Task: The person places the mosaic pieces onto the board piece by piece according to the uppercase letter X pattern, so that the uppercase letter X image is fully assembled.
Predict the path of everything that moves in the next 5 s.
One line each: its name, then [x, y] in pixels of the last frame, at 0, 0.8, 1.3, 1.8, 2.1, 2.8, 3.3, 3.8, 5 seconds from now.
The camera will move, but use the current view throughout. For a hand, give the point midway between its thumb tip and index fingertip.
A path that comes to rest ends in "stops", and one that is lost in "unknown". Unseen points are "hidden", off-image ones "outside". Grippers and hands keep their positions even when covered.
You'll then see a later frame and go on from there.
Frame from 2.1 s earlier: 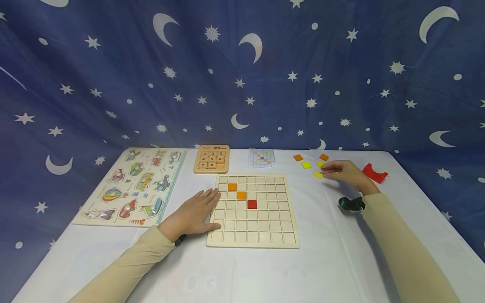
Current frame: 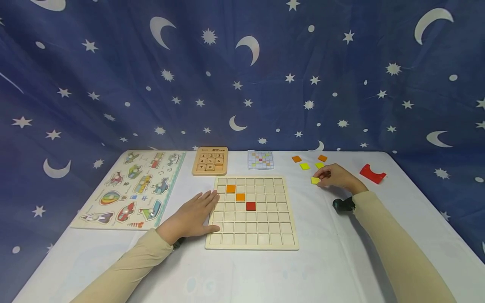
pale yellow square tile: [315, 180] [305, 178] [282, 182] [265, 191] [262, 193] [260, 196] stops
right hand: [315, 182] [306, 179] [283, 185] [266, 193] [263, 196] [261, 198] [262, 198] [267, 191] [333, 173]

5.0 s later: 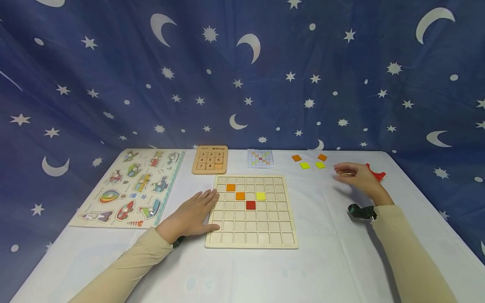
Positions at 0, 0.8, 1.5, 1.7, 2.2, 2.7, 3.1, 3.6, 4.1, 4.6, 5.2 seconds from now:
pale yellow square tile: hidden [341, 174] [338, 174] [336, 176] [335, 176] [335, 177] [335, 178] [335, 178] [334, 178] [331, 175] [318, 173]
right hand: [333, 173] [337, 172] [337, 172] [335, 172] [334, 174] [332, 176] [333, 176] [334, 179] [333, 179] [330, 177] [318, 175]

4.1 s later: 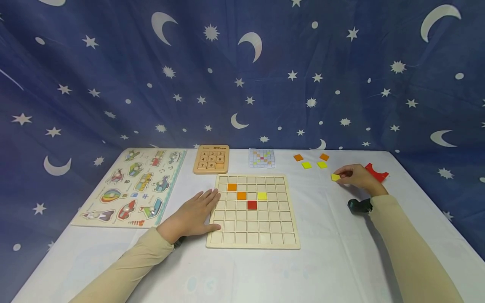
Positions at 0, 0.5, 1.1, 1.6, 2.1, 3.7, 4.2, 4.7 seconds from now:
pale yellow square tile: [336, 178] [333, 175] [320, 173] [298, 175] [280, 179] [271, 187] stops
right hand: [335, 178] [332, 177] [320, 175] [299, 178] [280, 182] [271, 189] stops

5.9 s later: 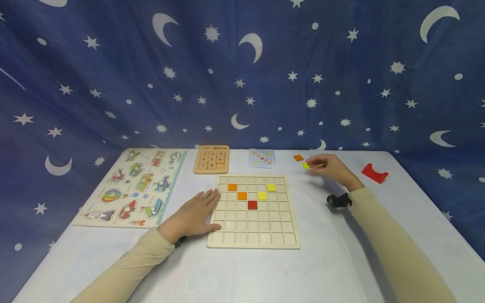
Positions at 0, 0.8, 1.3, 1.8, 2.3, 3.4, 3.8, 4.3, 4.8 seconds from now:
bright yellow square tile: [322, 165] [322, 165] [321, 166] [321, 172] [320, 175] [320, 177] [319, 175] [310, 174] [291, 178]
right hand: [307, 167] [320, 163] [320, 166] [320, 170] [319, 173] [319, 178] [319, 177] [310, 176] [291, 180]

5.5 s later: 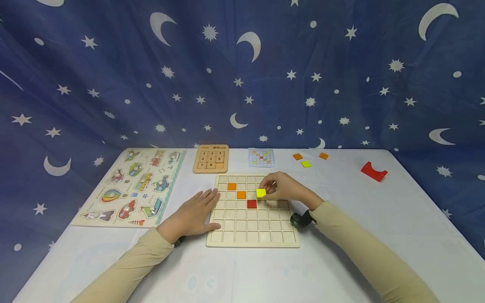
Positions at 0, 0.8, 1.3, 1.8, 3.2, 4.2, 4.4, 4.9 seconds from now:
bright yellow square tile: [261, 193] [241, 211] stops
right hand: [262, 195] [242, 212] [242, 214] [244, 212] [300, 168] [304, 161] stops

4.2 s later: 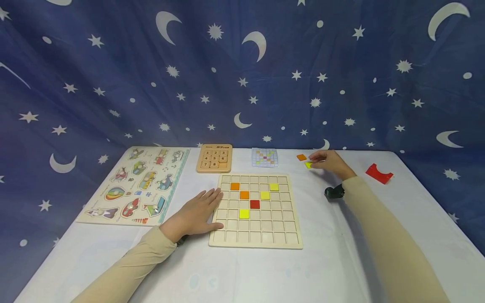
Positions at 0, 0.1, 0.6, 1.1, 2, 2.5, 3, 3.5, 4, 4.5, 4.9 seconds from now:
bright yellow square tile: [308, 165] [309, 165] [310, 166] [309, 167] [309, 172] [308, 172] [305, 174] [289, 179] [267, 189] [246, 204] [236, 215]
right hand: [308, 162] [308, 162] [309, 165] [309, 167] [308, 172] [308, 173] [304, 175] [289, 181] [267, 192] [246, 206] [237, 217]

